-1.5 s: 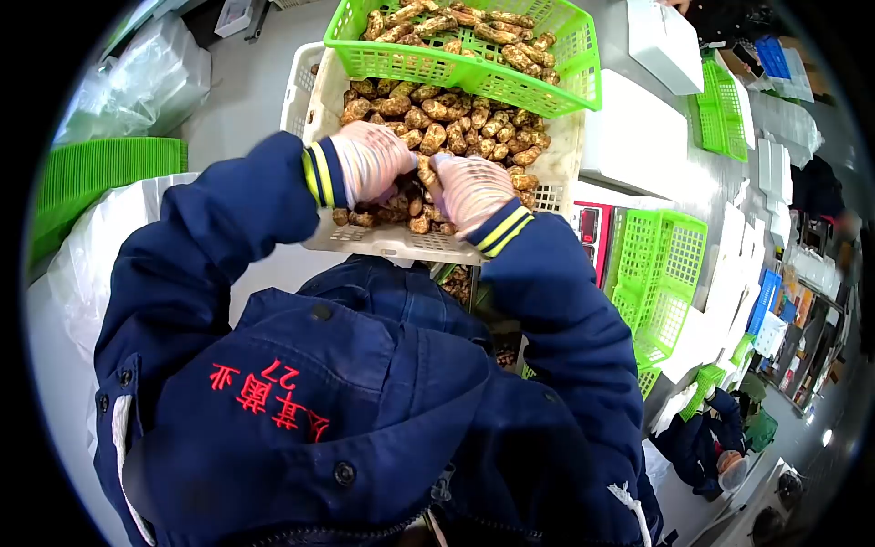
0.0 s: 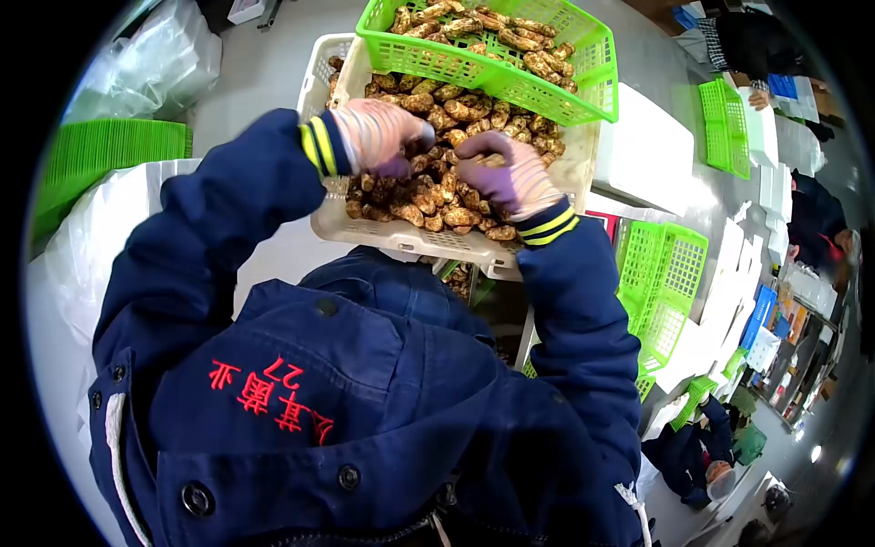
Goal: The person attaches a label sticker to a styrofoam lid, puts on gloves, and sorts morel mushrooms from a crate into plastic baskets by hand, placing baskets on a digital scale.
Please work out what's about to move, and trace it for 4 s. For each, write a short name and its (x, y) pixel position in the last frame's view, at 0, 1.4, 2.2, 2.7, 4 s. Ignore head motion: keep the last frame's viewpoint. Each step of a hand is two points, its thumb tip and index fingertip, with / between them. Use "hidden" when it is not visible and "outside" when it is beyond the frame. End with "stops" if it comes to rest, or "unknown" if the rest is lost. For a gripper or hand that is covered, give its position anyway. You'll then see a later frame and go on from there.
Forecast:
handful of brown mushrooms: (481, 161) (669, 317) hidden hidden hidden
handful of brown mushrooms: hidden hidden hidden (549, 176) (470, 182)
left hand: (399, 168)/(422, 146) (700, 315)/(693, 296) (355, 123)/(362, 110) (397, 185)/(393, 179) (390, 180)/(401, 165)
right hand: (465, 172)/(467, 154) (658, 315)/(665, 315) (453, 195)/(445, 166) (548, 179)/(543, 161) (462, 191)/(473, 180)

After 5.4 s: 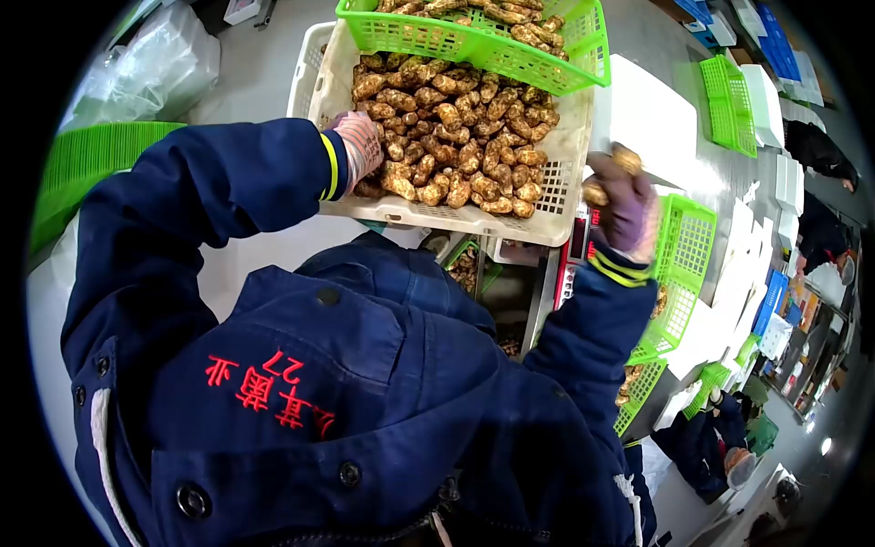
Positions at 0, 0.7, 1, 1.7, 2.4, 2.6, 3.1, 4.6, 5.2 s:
handful of brown mushrooms: hidden hidden hidden (374, 96) (533, 130) (584, 150) (667, 194) hidden hidden
handful of brown mushrooms: hidden hidden hidden (406, 156) (553, 208) (601, 230) (679, 275) hidden hidden
left hand: (356, 162)/(351, 158) (355, 153)/(361, 149) (353, 154)/(361, 149) (380, 70)/(411, 53) (369, 163)/(377, 154) (376, 150)/(374, 141) (680, 219)/(667, 207) (380, 154)/(389, 148) (388, 119)/(389, 113)
right hand: (608, 174)/(608, 159) (469, 188)/(452, 173) (446, 190)/(423, 179) (399, 183)/(405, 168) (397, 182)/(418, 171) (397, 191)/(406, 179) (669, 270)/(674, 261) (452, 137)/(472, 120) (462, 108)/(471, 103)

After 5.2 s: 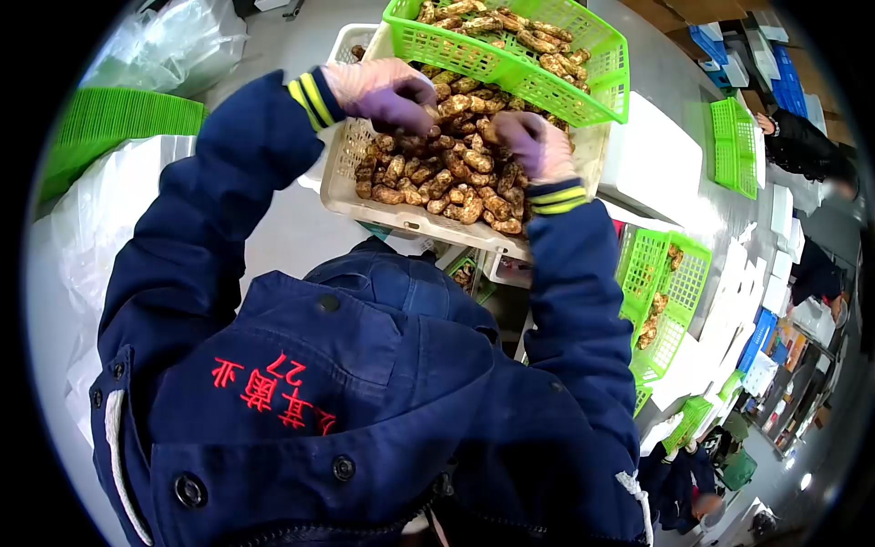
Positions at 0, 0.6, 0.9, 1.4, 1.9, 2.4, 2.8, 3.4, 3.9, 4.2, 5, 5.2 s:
green plastic basket of mushrooms: (641, 398) (641, 398) (641, 398) (641, 398) (641, 398) (641, 398) (641, 398) (641, 398) (636, 482) (638, 500) (619, 521) (598, 511)
green plastic basket: hidden hidden hidden hidden hidden (551, 404) (551, 404) (551, 404) (539, 373) (563, 393) (599, 448) (641, 452)
handful of brown mushrooms: (427, 115) (417, 103) (411, 96) (461, 121) (508, 147) (550, 175) (677, 306) hidden hidden hidden hidden hidden
handful of brown mushrooms: (492, 131) (470, 154) (498, 138) (397, 178) (519, 152) (584, 225) (676, 352) hidden hidden hidden hidden hidden
left hand: (423, 130)/(423, 124) (389, 163)/(397, 162) (405, 110)/(437, 91) (405, 114)/(420, 109) (385, 165)/(387, 161) (550, 196)/(555, 193) (701, 317)/(696, 297) (570, 379)/(576, 372) (516, 339)/(507, 329) (533, 365)/(534, 361) (575, 410)/(586, 408) (631, 382)/(638, 373)
right hand: (489, 129)/(497, 125) (454, 172)/(448, 149) (471, 144)/(467, 133) (402, 187)/(401, 164) (499, 157)/(495, 137) (568, 228)/(587, 208) (679, 345)/(685, 360) (560, 446)/(550, 427) (573, 465)/(571, 449) (574, 486)/(575, 470) (574, 518)/(577, 504) (561, 495)/(559, 491)

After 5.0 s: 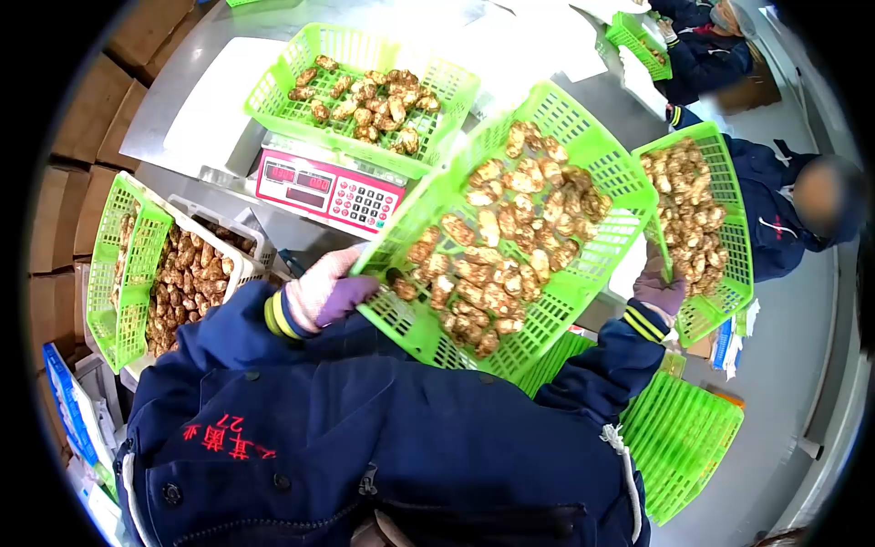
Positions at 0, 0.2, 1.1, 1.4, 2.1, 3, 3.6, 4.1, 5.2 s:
green plastic basket of mushrooms: (690, 226) (651, 249) (487, 247) stops
green plastic basket: (503, 232) (485, 182) outside outside outside outside (623, 239) (550, 262) (422, 241)
left hand: (381, 287)/(402, 256) (286, 240)/(300, 208) (295, 54)/(301, 32) (273, 5)/outside (254, 20)/(260, 15) (234, 112)/(254, 74) (248, 186)/(273, 164) (185, 223)/(204, 195) (178, 384)/(175, 376)
right hand: (676, 263)/(660, 247) (624, 274)/(617, 274) (462, 6)/(466, 11) outside (455, 15)/(461, 15) (443, 28)/(443, 17) (635, 289)/(630, 270) (590, 289)/(596, 277) (188, 310)/(184, 302)

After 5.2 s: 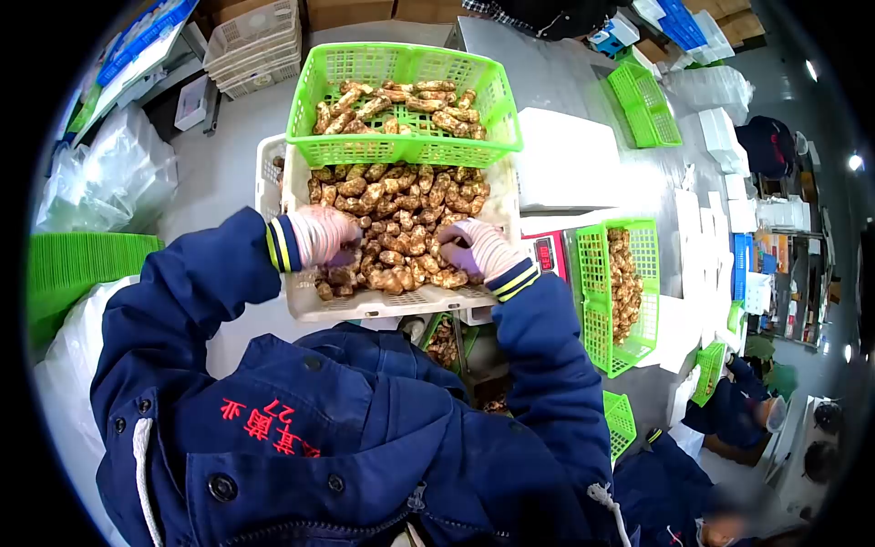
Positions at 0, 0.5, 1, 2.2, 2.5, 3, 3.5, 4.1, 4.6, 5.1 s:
handful of brown mushrooms: hidden hidden hidden hidden (340, 189) hidden hidden (348, 211) (521, 229) (636, 252)
handful of brown mushrooms: hidden hidden hidden hidden hidden hidden hidden (397, 230) (555, 270) (664, 305)
left hand: (350, 262)/(347, 247) (402, 229)/(403, 228) (400, 203)/(402, 195) (399, 213)/(394, 202) (336, 175)/(357, 151) (406, 215)/(406, 203) (420, 211)/(423, 201) (355, 184)/(364, 197) (376, 187)/(370, 199) (661, 239)/(648, 233)
right hand: (449, 251)/(446, 237) (445, 219)/(455, 192) (439, 198)/(452, 177) (446, 201)/(448, 181) (404, 186)/(403, 180) (437, 199)/(440, 176) (647, 267)/(668, 265) (416, 234)/(402, 222) (392, 239)/(395, 215) (657, 307)/(665, 303)

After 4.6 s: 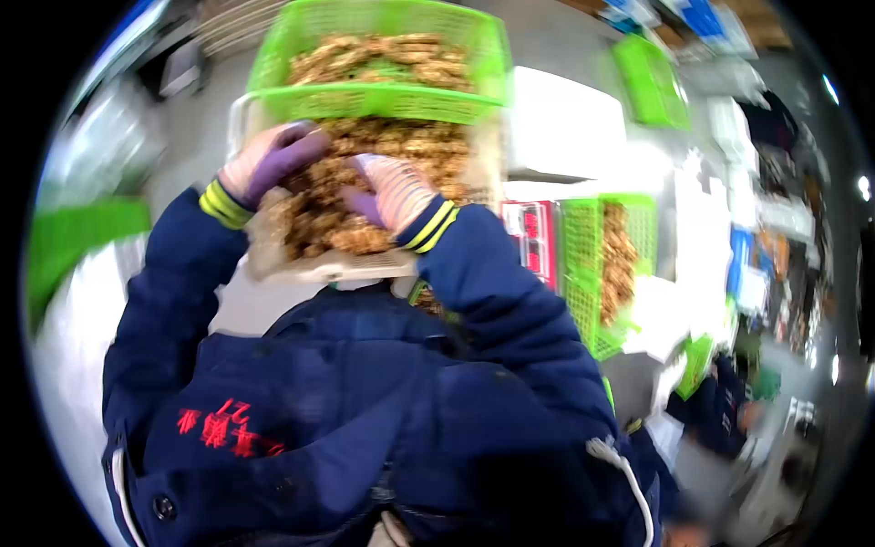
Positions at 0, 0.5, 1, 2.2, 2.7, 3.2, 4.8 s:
handful of brown mushrooms: (495, 190) (630, 229) hidden hidden hidden hidden hidden
handful of brown mushrooms: (536, 240) (655, 291) hidden hidden hidden hidden hidden
handful of brown mushrooms: hidden hidden hidden hidden (402, 175) (612, 211) hidden
left hand: (330, 139)/(328, 152) (659, 218)/(644, 210) (479, 121)/(478, 129) (346, 185)/(351, 171) (389, 164)/(401, 156) (622, 229)/(612, 218) (402, 194)/(406, 187)
right hand: (352, 197)/(358, 171) (649, 292)/(658, 290) (632, 262)/(635, 253) (395, 207)/(385, 197) (402, 182)/(400, 163) (652, 300)/(657, 294) (549, 311)/(543, 305)

